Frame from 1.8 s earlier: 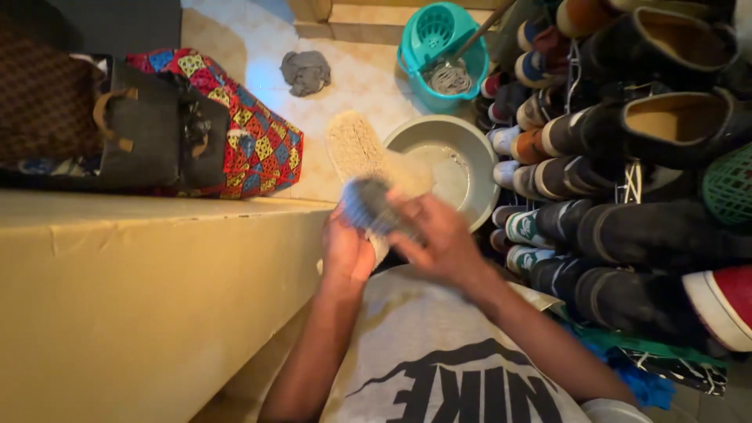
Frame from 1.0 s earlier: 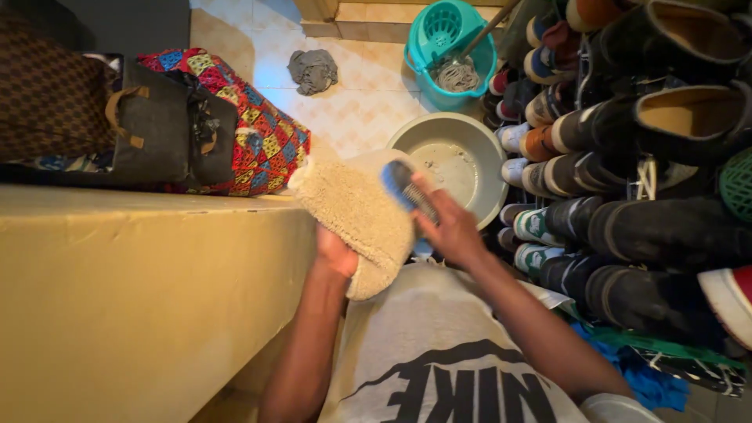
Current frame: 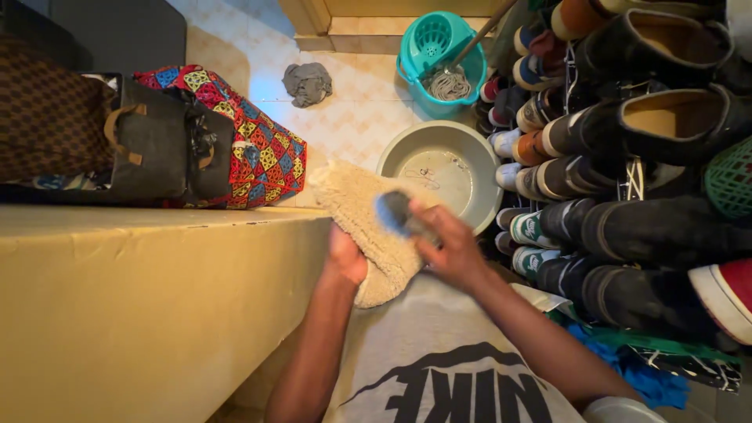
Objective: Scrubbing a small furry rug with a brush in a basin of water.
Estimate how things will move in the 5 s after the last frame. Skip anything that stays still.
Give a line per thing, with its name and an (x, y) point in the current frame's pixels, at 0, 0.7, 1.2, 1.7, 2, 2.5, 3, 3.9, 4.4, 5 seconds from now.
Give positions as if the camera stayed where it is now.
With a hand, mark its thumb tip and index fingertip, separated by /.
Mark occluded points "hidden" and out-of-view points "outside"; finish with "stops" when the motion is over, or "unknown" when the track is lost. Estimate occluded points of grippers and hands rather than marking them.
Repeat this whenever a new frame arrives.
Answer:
small beige furry rug: (370, 226) (392, 211) (413, 219) (403, 217) (395, 241) (387, 238) (400, 222) (400, 210) (399, 223) (384, 209)
blue-bristled scrub brush: (405, 216) (437, 181) (456, 173) (452, 186) (393, 209) (375, 200) (445, 165) (448, 158) (458, 180) (448, 179)
left hand: (344, 198)/(370, 188) (382, 196)/(382, 189) (391, 205)/(394, 200) (378, 204)/(380, 198) (386, 201)/(390, 191) (376, 214)/(374, 199) (383, 225)/(392, 216) (379, 202)/(393, 186) (355, 202)/(367, 192) (342, 198)/(365, 182)
right hand: (415, 241)/(413, 202) (437, 210)/(453, 158) (459, 197)/(469, 155) (468, 215)/(461, 169) (422, 229)/(402, 190) (402, 226)/(380, 177) (455, 191)/(434, 154) (437, 183)/(464, 119) (459, 206)/(468, 160) (447, 202)/(458, 157)

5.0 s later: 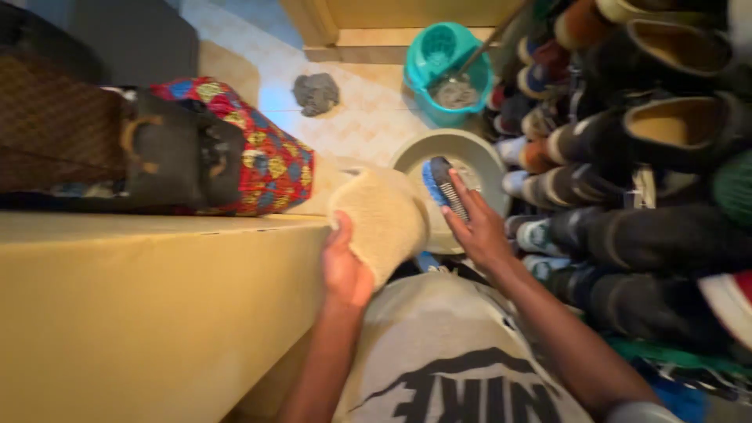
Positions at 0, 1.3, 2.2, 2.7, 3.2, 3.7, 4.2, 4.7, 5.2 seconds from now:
small beige furry rug: (381, 220) (386, 258) (425, 242) (424, 233) (411, 236) (408, 239) (386, 219) (399, 223) (403, 231)
blue-bristled scrub brush: (444, 189) (398, 218) (473, 208) (475, 207) (462, 214) (452, 221) (406, 221) (432, 200) (433, 195)
left hand: (339, 211)/(362, 194) (363, 226)/(386, 215) (390, 216)/(425, 214) (382, 203)/(413, 198) (369, 208)/(394, 200) (366, 198)/(394, 194) (367, 207)/(390, 200) (381, 216)/(396, 199) (392, 222)/(396, 197)
right hand: (444, 212)/(453, 168) (408, 242)/(410, 191) (472, 226)/(484, 193) (476, 227)/(483, 194) (464, 236)/(468, 203) (456, 242)/(460, 211) (414, 245)/(417, 197) (431, 222)/(441, 168) (449, 224)/(441, 175)

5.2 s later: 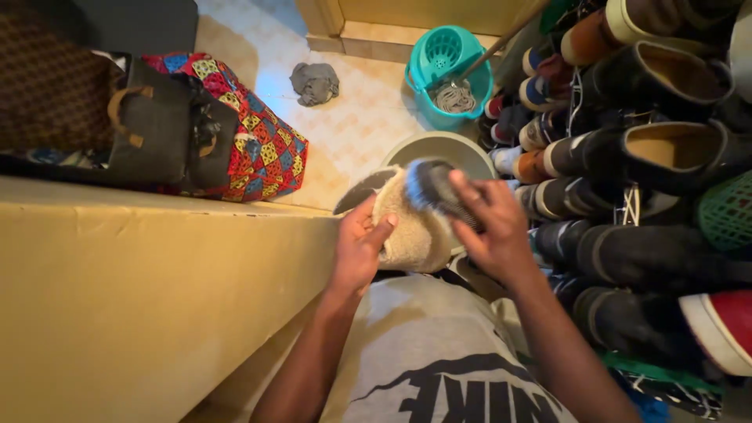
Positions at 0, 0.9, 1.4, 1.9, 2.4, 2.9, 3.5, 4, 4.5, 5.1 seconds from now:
small beige furry rug: (407, 226) (399, 222) (389, 226) (384, 223) (402, 227) (409, 249) (396, 239) (379, 218) (382, 243) (376, 180)
blue-bristled scrub brush: (442, 193) (456, 190) (442, 207) (416, 208) (448, 206) (413, 210) (403, 177) (389, 185) (379, 193) (418, 189)
left hand: (397, 216)/(403, 191) (376, 222)/(378, 192) (368, 218)/(370, 197) (361, 212)/(366, 187) (363, 217)/(382, 206) (363, 215)/(377, 234) (364, 213)/(380, 220) (390, 223)/(392, 232) (398, 230)/(405, 234) (346, 188)/(358, 215)
right hand: (454, 222)/(453, 173) (474, 218)/(458, 179) (462, 235)/(443, 198) (435, 236)/(425, 192) (459, 233)/(436, 162) (437, 230)/(379, 203) (412, 196)/(391, 178) (398, 202)/(389, 179) (388, 211)/(371, 182) (419, 179)/(412, 152)

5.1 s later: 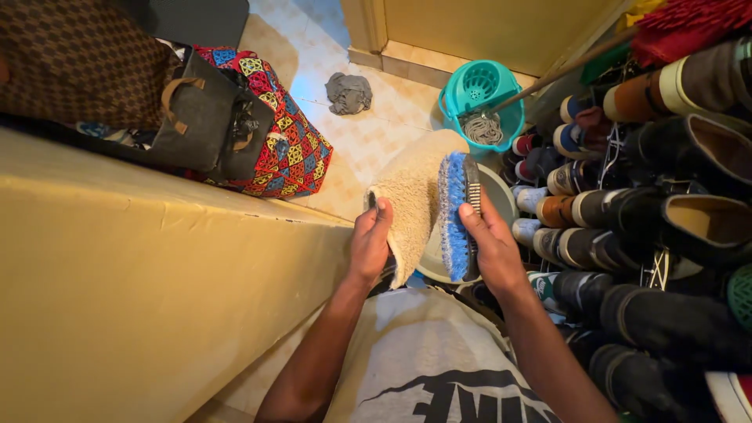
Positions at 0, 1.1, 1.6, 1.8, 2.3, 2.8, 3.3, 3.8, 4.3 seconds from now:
small beige furry rug: (412, 200) (410, 246) (423, 215) (419, 231) (409, 230) (399, 220) (399, 250) (393, 278) (388, 250)
blue-bristled scrub brush: (459, 216) (438, 251) (428, 245) (457, 238) (442, 242) (428, 257) (450, 247) (429, 260) (425, 255)
left hand: (382, 203)/(389, 231) (408, 250)/(421, 239) (404, 236)/(424, 221) (412, 246)/(425, 226) (405, 255)/(417, 246) (407, 249)/(418, 234) (411, 265)/(430, 247) (410, 285)/(423, 258) (419, 281)/(416, 261)
right hand: (465, 208)/(458, 179) (441, 239)/(429, 219) (425, 252)/(432, 202) (459, 235)/(468, 201) (450, 261)/(456, 222) (432, 271)/(436, 228) (449, 262)/(449, 215) (435, 280)/(419, 243) (423, 271)/(421, 235)

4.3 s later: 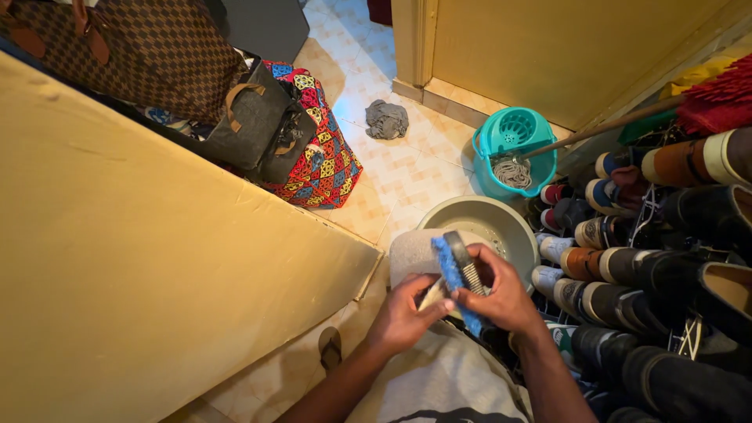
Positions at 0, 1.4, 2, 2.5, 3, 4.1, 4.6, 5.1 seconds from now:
small beige furry rug: (423, 268) (444, 251) (446, 266) (449, 267) (447, 266) (453, 300) (439, 251) (453, 284)
blue-bristled scrub brush: (459, 280) (444, 268) (483, 272) (513, 266) (508, 268) (470, 263) (504, 253) (515, 257)
left hand: (450, 304)/(449, 284) (430, 274)/(439, 248) (422, 292)/(437, 252) (419, 291)/(434, 248) (421, 287)/(432, 243) (437, 301)/(442, 260) (440, 274)/(446, 242) (432, 288)/(447, 241)
right hand: (456, 295)/(458, 260) (452, 303)/(458, 251) (495, 302)/(484, 260) (522, 298)/(516, 253) (519, 301)/(509, 255) (476, 285)/(467, 252) (496, 278)/(515, 222) (518, 285)/(530, 229)

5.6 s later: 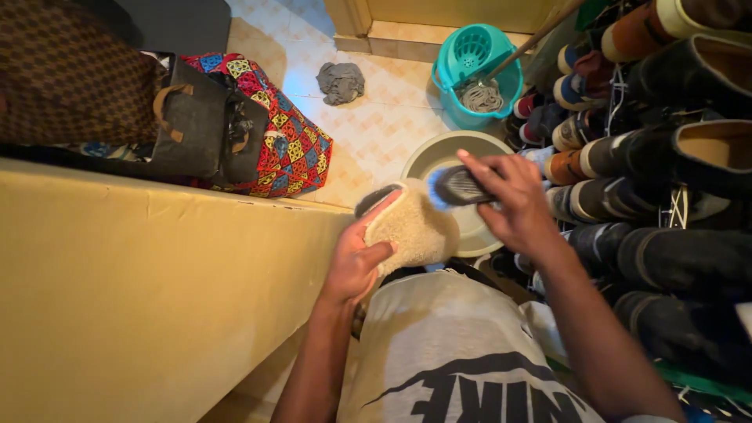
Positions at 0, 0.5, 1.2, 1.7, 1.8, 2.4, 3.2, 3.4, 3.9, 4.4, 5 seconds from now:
small beige furry rug: (408, 228) (405, 229) (385, 223) (393, 223) (401, 223) (389, 241) (414, 227) (424, 198) (414, 204) (420, 196) (407, 211)
blue-bristled scrub brush: (462, 186) (458, 195) (416, 222) (445, 211) (441, 229) (438, 237) (457, 223) (422, 237) (409, 233) (418, 239) (447, 217)
left hand: (396, 249)/(402, 196) (377, 245)/(391, 197) (371, 234)/(377, 185) (375, 243)/(383, 202) (378, 245)/(387, 218) (392, 226)/(400, 233) (403, 225)/(423, 228) (397, 225)/(411, 225) (383, 227)/(395, 237) (388, 231)/(401, 237) (392, 233)/(397, 243)
right hand: (483, 209)/(460, 155) (473, 215)/(457, 162) (434, 230)/(413, 197) (440, 224)/(437, 184) (431, 249)/(421, 192) (424, 261)/(420, 220) (456, 215)/(454, 165) (424, 238)/(418, 184) (409, 236)/(403, 188) (422, 250)/(415, 193) (449, 231)/(452, 193)

